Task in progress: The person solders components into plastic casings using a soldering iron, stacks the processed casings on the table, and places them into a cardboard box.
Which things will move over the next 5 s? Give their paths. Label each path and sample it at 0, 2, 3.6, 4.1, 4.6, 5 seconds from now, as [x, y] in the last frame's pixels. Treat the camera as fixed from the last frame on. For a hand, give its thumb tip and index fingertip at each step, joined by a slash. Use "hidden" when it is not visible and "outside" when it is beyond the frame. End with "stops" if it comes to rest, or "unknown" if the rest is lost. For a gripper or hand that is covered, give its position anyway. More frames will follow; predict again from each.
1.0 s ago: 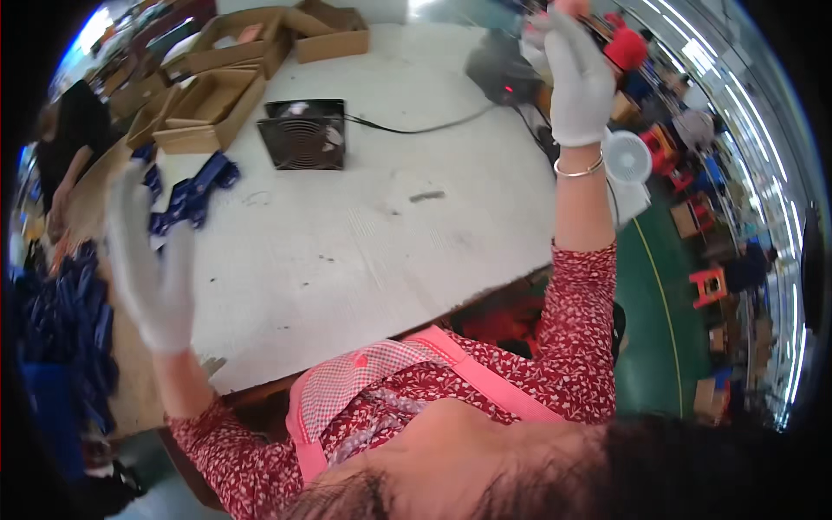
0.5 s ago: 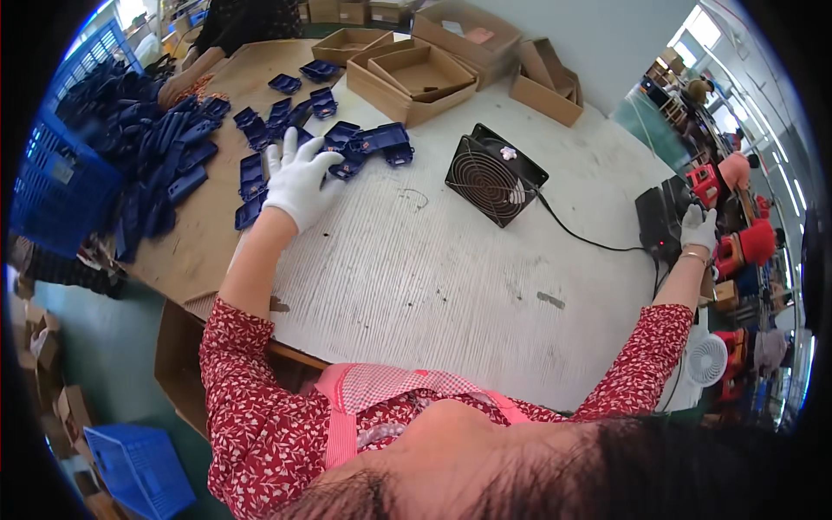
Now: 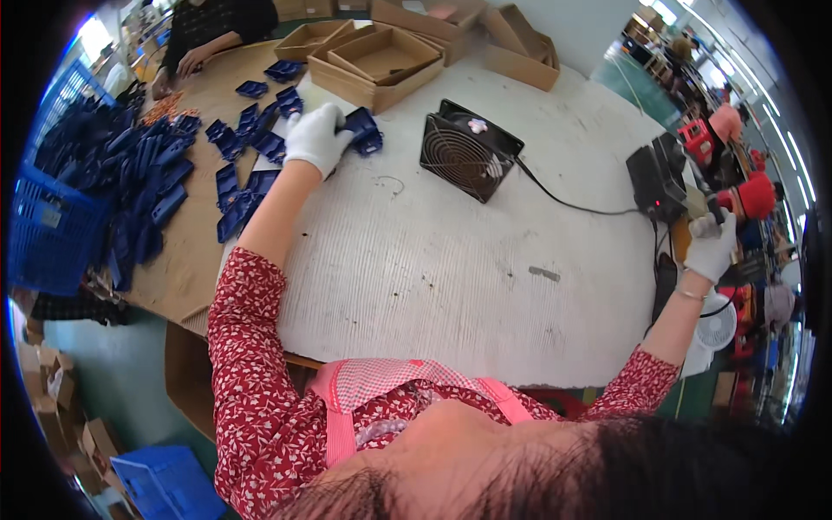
soldering iron: [714, 212] [508, 224] [519, 215] [521, 214] [512, 216] [505, 219]
blue plastic casing: [364, 131] [364, 131] [364, 131] [396, 193] [412, 206] [416, 208]
right hand: [730, 218]/[720, 203] [501, 217]/[497, 217] [522, 202]/[511, 208] [523, 204]/[510, 206] [515, 207]/[507, 207] [504, 213]/[496, 213]

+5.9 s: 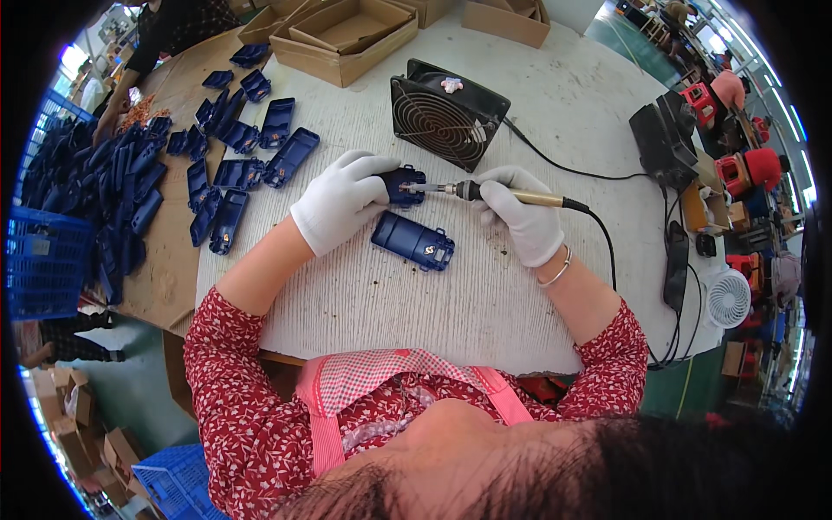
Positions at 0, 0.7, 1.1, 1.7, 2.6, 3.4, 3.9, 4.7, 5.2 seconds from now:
soldering iron: [493, 192] [503, 186] [506, 183] [505, 183] [507, 182] [507, 180] [497, 191] [492, 193] [492, 197]
blue plastic casing: [412, 242] [423, 258] [430, 273] stops
blue plastic casing: [393, 186] [393, 204] [398, 228] stops
blue plastic casing: [291, 156] [291, 156] [291, 156] [291, 156] [291, 156] [349, 164] [392, 193] hidden hidden
left hand: [381, 205]/[378, 199] [383, 220]/[380, 207] [258, 102]/[230, 69] [251, 122]/[242, 108] [316, 181]/[322, 166] [325, 165]/[339, 139] [374, 183]/[366, 176] unknown
right hand: [489, 185]/[483, 186] [497, 180]/[486, 183] [513, 166]/[502, 174] [513, 168]/[500, 172] [513, 168]/[499, 177] [512, 167]/[494, 171] [495, 182]/[488, 183] [491, 185]/[483, 187] [488, 189]/[481, 190]

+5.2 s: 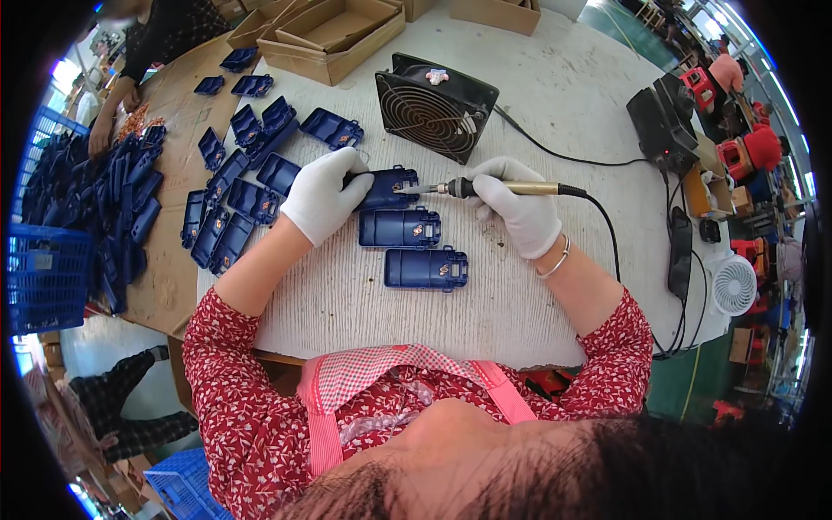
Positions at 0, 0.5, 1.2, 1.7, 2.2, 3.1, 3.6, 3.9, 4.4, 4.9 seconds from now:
soldering iron: [486, 188] [500, 173] [500, 172] [492, 178] [493, 178] [498, 174] [497, 174] [496, 175] [498, 175] [490, 187]
blue plastic casing: [426, 269] [433, 292] [445, 312] stops
blue plastic casing: [399, 229] [406, 254] [426, 279] stops
blue plastic casing: hidden [390, 214] [407, 239] stops
blue plastic casing: [333, 129] [333, 129] [363, 162] [386, 175] [386, 186] [387, 206] stops
blue plastic casing: [274, 140] [274, 140] [274, 140] [274, 140] [274, 140] [274, 140] [279, 145] [272, 135] [342, 172] [390, 198]
right hand: [481, 180]/[475, 181] [502, 160]/[490, 163] [504, 160]/[491, 163] [489, 169]/[483, 169] [487, 169]/[481, 170] [500, 162]/[489, 167] [500, 161]/[489, 166] [500, 162]/[489, 166] [503, 162]/[490, 162] [490, 177]/[482, 178]

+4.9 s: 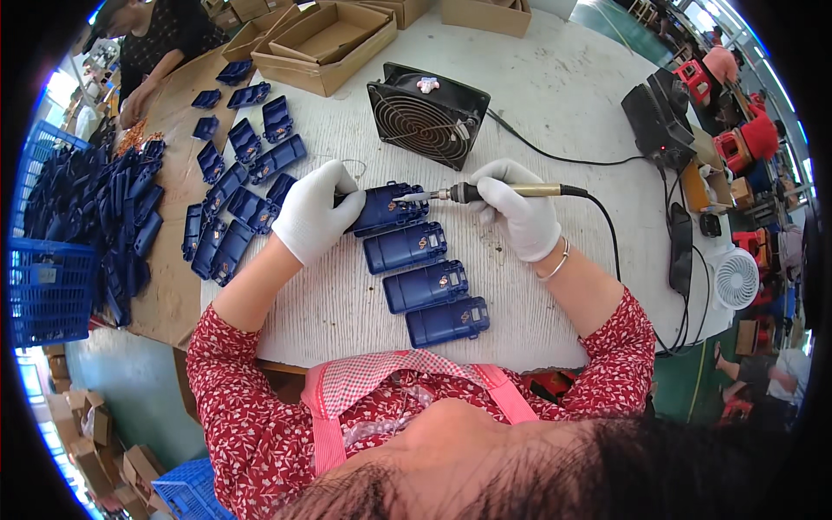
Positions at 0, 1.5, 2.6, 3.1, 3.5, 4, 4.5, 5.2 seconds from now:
soldering iron: [486, 192] [497, 180] [494, 175] [488, 187] [481, 193] [493, 184] [493, 183] [502, 182]
blue plastic casing: [283, 192] [305, 201] [338, 172] [380, 207] [374, 210] [366, 214] stops
left hand: [359, 196]/[345, 195] [287, 179]/[298, 168] [313, 163]/[313, 160] [351, 199]/[346, 196] unknown
right hand: [485, 182]/[478, 184] [486, 168]/[476, 171] [495, 163]/[480, 167] [490, 175]/[480, 180] [480, 185]/[471, 187] [496, 169]/[482, 175] stops

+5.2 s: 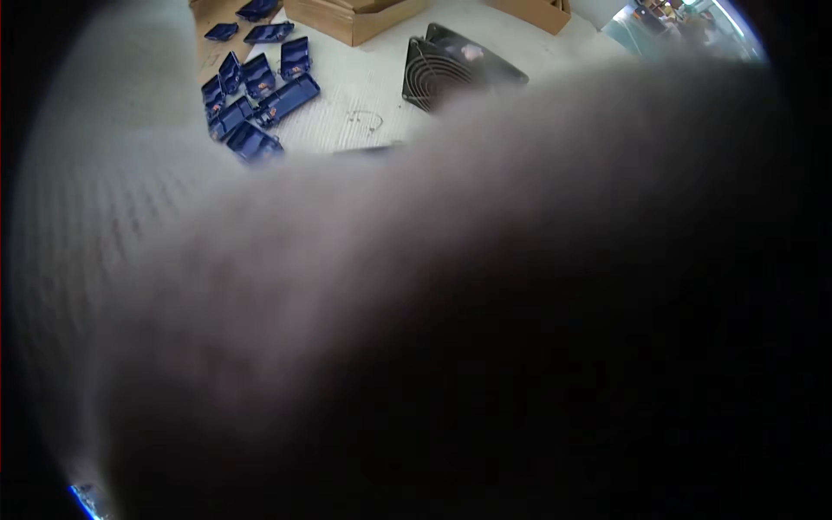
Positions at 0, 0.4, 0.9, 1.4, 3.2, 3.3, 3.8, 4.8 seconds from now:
blue plastic casing: [287, 99] [287, 99] [287, 99] [287, 99] [287, 99] [287, 99] [302, 91] [298, 83]
left hand: [466, 142]/[553, 41] [463, 82]/outside [368, 86]/[382, 78] [540, 215]/[541, 88] [486, 242]/outside [457, 216]/outside [294, 84]/[299, 69] [292, 74]/[303, 48]

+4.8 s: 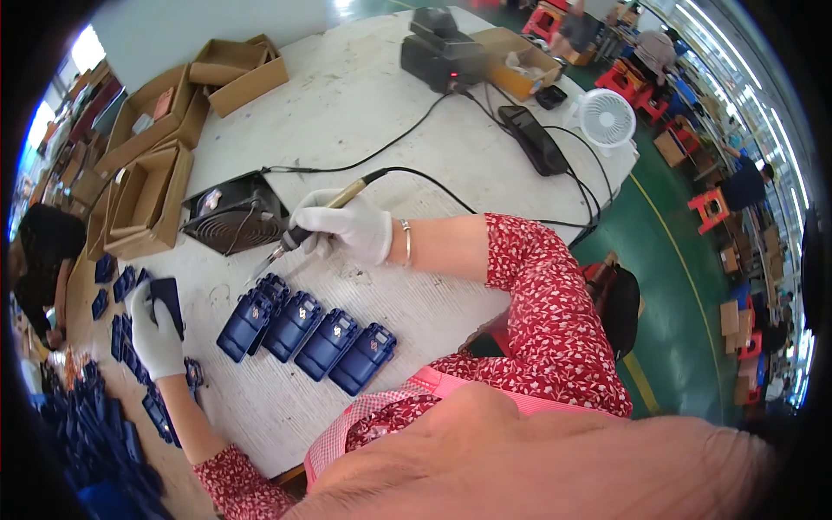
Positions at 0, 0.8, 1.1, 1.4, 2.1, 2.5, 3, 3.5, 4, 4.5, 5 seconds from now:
blue plastic casing: [165, 308] [245, 293] [245, 293] [246, 294] [244, 295] [254, 302] stops
blue plastic casing: [150, 286] [150, 286] [150, 286] [150, 286] [150, 286] [150, 286] [192, 268] [182, 258] [197, 298] [198, 307] [245, 300]
left hand: [157, 305]/[147, 282] [232, 292]/[225, 293] [232, 292]/[226, 293] [234, 292]/[226, 293] [233, 290]/[226, 291] [182, 292]/[168, 280] [204, 302]/[198, 282] [192, 296]/[193, 273] [206, 310]/[194, 296] [203, 327]/[194, 320] [242, 326]/[232, 323]
right hand: [302, 216]/[298, 225] [307, 220]/[303, 223] [305, 226]/[302, 226] [306, 225]/[302, 225] [307, 230]/[305, 233] [314, 204]/[310, 215] [314, 210]/[309, 221] [302, 212]/[301, 219] [301, 213]/[300, 221] [299, 214]/[298, 221] [309, 209]/[305, 220]

